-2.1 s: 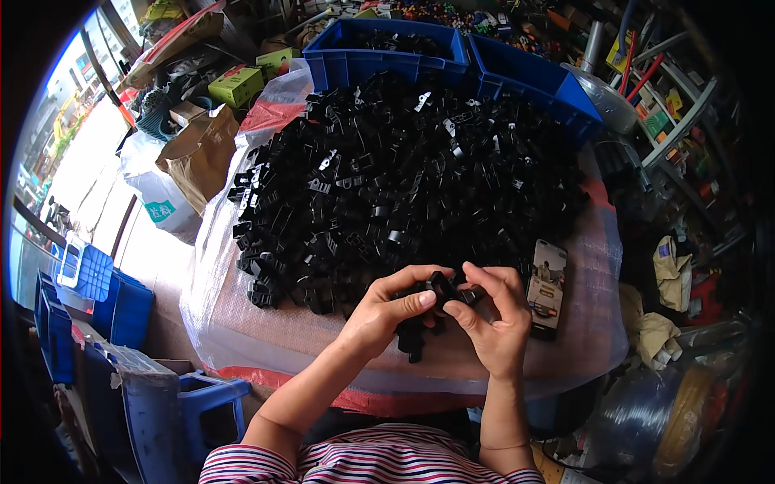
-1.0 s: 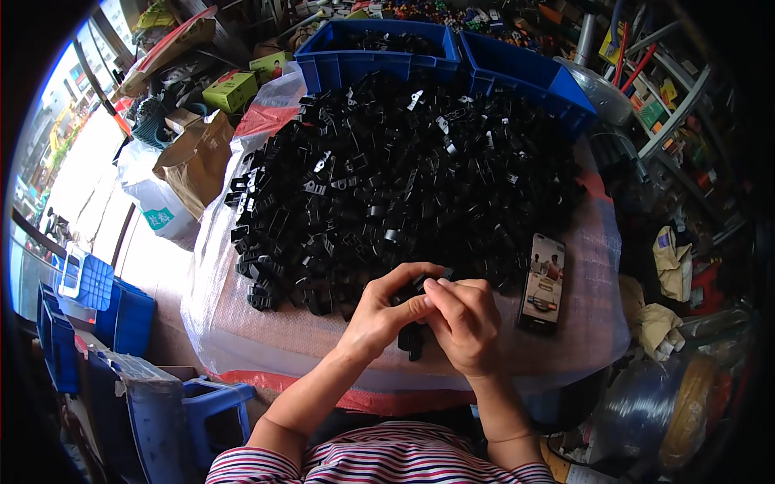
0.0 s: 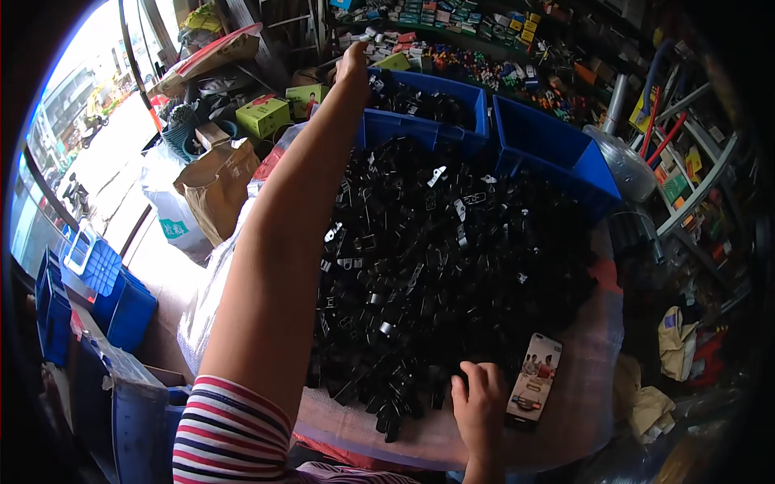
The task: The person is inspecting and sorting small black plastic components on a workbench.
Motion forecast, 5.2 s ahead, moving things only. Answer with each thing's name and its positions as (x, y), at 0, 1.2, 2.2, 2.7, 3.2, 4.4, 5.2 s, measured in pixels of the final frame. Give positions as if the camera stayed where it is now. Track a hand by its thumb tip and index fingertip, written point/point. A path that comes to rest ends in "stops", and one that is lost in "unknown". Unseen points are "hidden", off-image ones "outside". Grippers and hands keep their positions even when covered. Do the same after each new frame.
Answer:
left hand: (369, 38)/(374, 48) (409, 378)/(419, 350) (423, 392)/(437, 355) (418, 376)/(425, 359) (359, 196)/(361, 190) (426, 390)/(433, 363) (419, 392)/(426, 362)
right hand: (456, 382)/(464, 367) (426, 384)/(442, 367) (435, 388)/(451, 373) (411, 391)/(424, 379) (454, 289)/(461, 271) (438, 395)/(445, 384) (425, 392)/(436, 369)

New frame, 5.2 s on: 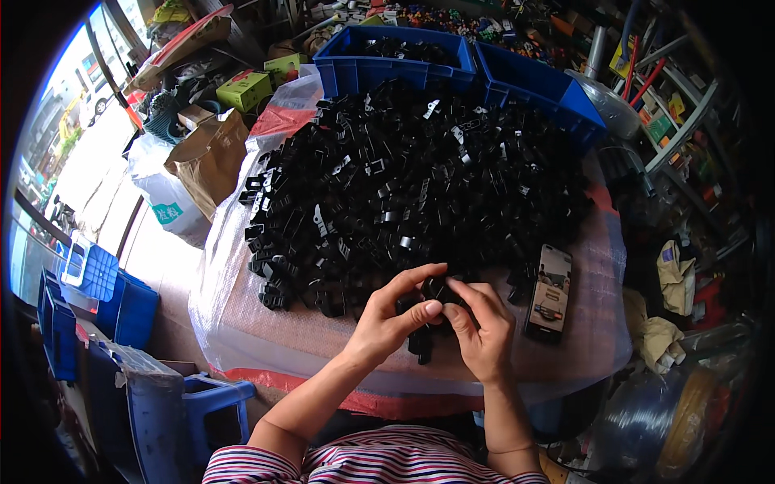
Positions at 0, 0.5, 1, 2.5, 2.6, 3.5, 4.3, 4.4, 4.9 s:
black plastic clip: (436, 292) (443, 299) (421, 307) hidden hidden hidden hidden hidden hidden
black plastic clip: hidden hidden hidden (403, 193) (415, 205) (420, 281) (365, 257) (376, 278) (362, 293)
left hand: (442, 304)/(441, 277) (440, 318)/(441, 289) (437, 317)/(431, 285) (386, 198)/(389, 186) (398, 220)/(403, 206) (425, 291)/(424, 259) (364, 242)/(365, 229) (398, 259)/(400, 236) (366, 260)/(368, 253)
right hand: (446, 307)/(453, 280) (450, 314)/(458, 289) (429, 325)/(441, 298) (480, 268)/(480, 243) (476, 269)/(478, 242) (424, 297)/(428, 273) (452, 258)/(464, 228) (466, 245)/(479, 218) (420, 351)/(422, 325)

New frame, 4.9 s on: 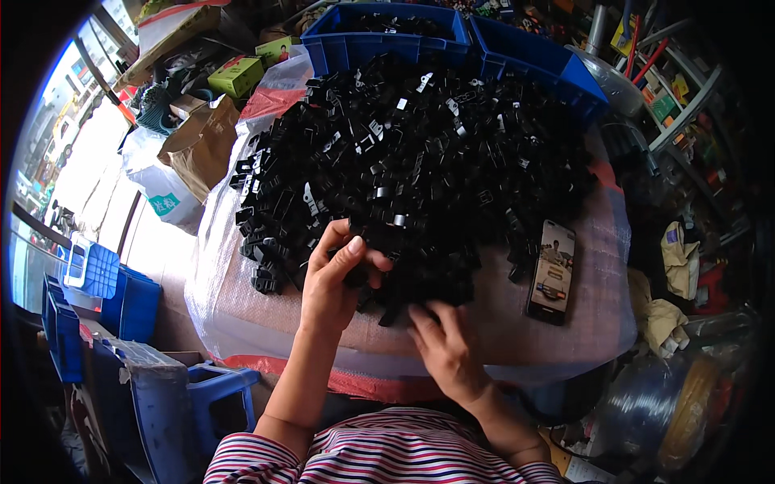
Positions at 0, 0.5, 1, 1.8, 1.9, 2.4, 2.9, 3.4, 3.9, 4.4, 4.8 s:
black plastic clip: hidden (429, 288) (425, 284) (425, 287) (422, 288) (419, 285) (403, 290) (387, 329) hidden hidden hidden
left hand: (357, 239)/(360, 231) (418, 302)/(428, 270) (412, 301)/(417, 269) (417, 304)/(422, 272) (416, 305)/(420, 270) (416, 302)/(420, 265) (407, 286)/(413, 254) (401, 321)/(404, 310) (352, 133)/(364, 113) (336, 143)/(331, 135) (418, 266)/(432, 241)
right hand: (418, 332)/(419, 305) (444, 306)/(460, 278) (441, 298)/(452, 271) (429, 303)/(447, 279) (432, 302)/(449, 278) (424, 308)/(437, 283) (399, 304)/(414, 283) (465, 293)/(501, 247) (442, 282)/(456, 252) (507, 265)/(508, 252) (489, 266)/(500, 231)

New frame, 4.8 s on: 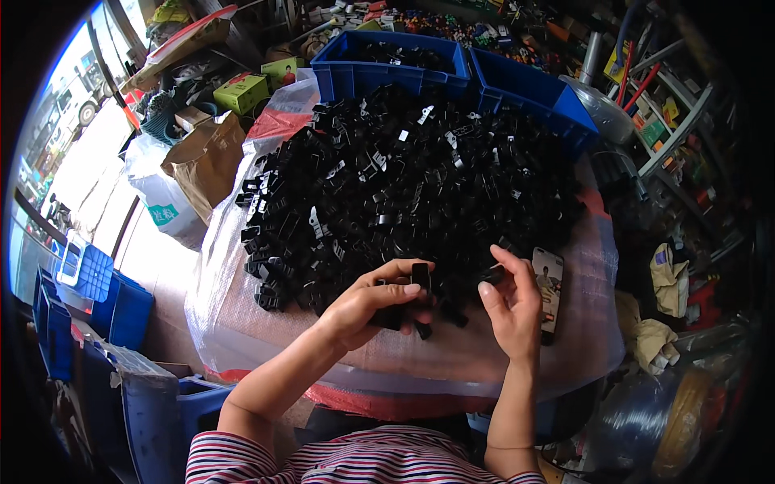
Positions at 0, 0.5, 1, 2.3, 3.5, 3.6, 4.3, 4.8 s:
black plastic clip: (420, 278) (440, 290) (436, 296) hidden hidden hidden hidden hidden
small black plastic insert: (492, 275) (456, 291) hidden hidden hidden hidden hidden hidden
black plastic clip: hidden hidden hidden hidden (439, 305) (439, 307) (426, 303) (418, 321)
left hand: (416, 288)/(429, 266) (428, 300)/(441, 276) (437, 311)/(433, 288) (375, 83)/(378, 83) (422, 309)/(439, 283) (428, 318)/(441, 288) (430, 312)/(429, 287) (421, 333)/(422, 311)
right hand: (482, 290)/(492, 257) (451, 306)/(464, 300) (443, 314)/(453, 293) (489, 304)/(493, 287) (449, 323)/(456, 306) (449, 322)/(456, 305) (438, 320)/(444, 300) (424, 328)/(426, 303)

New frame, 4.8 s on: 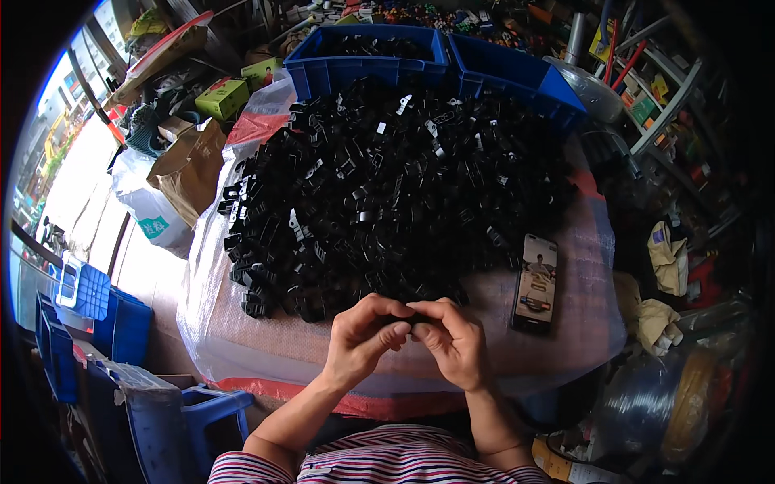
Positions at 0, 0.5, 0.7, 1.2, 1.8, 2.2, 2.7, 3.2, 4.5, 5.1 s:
black plastic clip: hidden hidden hidden (303, 203) (396, 303) (392, 301) (390, 298) (384, 316) (312, 244) hidden
left hand: (409, 333)/(410, 310) (307, 179)/(302, 182) (337, 185)/(325, 179) (292, 213)/(308, 193) (403, 329)/(404, 289) (408, 313)/(406, 281) (396, 301)/(396, 274) (395, 334)/(393, 284) (317, 231)/(309, 212) (389, 228)/(380, 210)
right hand: (412, 327)/(413, 301) (475, 278)/(487, 263) (477, 278)/(488, 265) (487, 277)/(492, 257) (407, 325)/(421, 294) (405, 316)/(418, 292) (401, 317)/(410, 294) (397, 333)/(406, 312) (473, 304)/(458, 291) (476, 301)/(490, 270)

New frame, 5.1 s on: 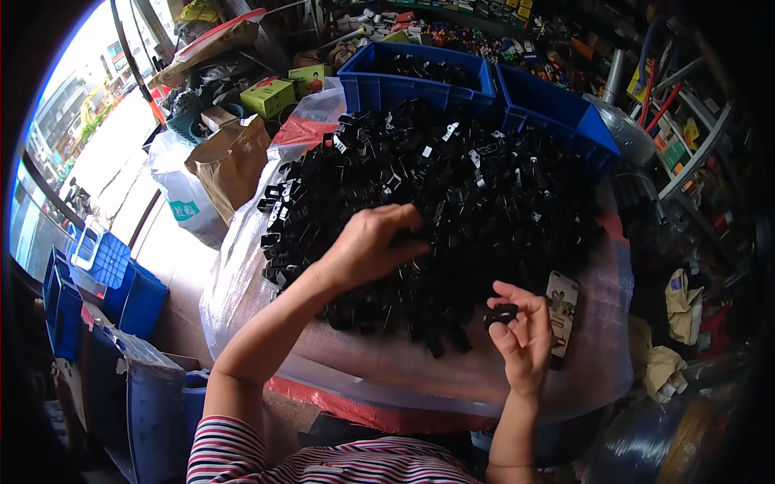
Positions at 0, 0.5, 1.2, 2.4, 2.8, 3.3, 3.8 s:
black plastic clip: (414, 235) (443, 309) (439, 319) hidden hidden hidden hidden
small black plastic insert: (500, 315) (483, 312) (462, 323) hidden hidden hidden hidden
left hand: (417, 249)/(411, 231) (441, 324)/(439, 279) (449, 338)/(448, 300) (392, 35)/(395, 44) (341, 172)/(347, 155) (411, 300)/(429, 283) (428, 332)/(430, 304)
right hand: (494, 327)/(510, 299) (466, 325)/(495, 301) (446, 335)/(464, 316) (470, 318)/(475, 299) (472, 304)/(482, 288) (468, 309)/(463, 281) (443, 330)/(452, 301)

